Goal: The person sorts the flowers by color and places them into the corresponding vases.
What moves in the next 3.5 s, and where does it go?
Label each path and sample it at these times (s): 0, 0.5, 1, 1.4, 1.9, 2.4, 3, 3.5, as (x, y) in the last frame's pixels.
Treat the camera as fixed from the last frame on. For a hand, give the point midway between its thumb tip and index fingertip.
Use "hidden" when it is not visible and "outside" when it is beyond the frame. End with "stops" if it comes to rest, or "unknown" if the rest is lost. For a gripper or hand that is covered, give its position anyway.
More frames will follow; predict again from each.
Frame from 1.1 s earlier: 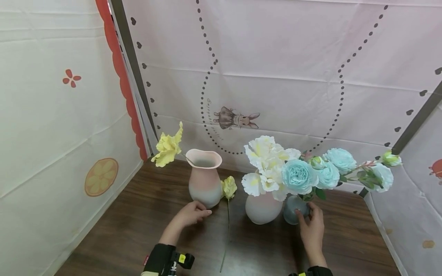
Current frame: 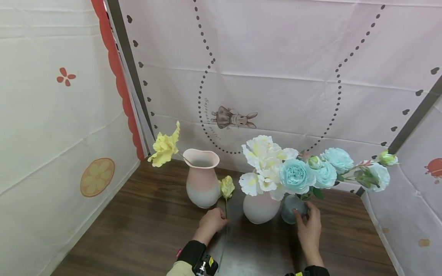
yellow artificial flower with stem: (227, 189) (227, 188) (230, 179) (230, 164) (221, 142) (182, 112) (177, 114) (195, 163)
left hand: (217, 221) (215, 219) (220, 212) (216, 201) (208, 183) (186, 151) (174, 144) (176, 153)

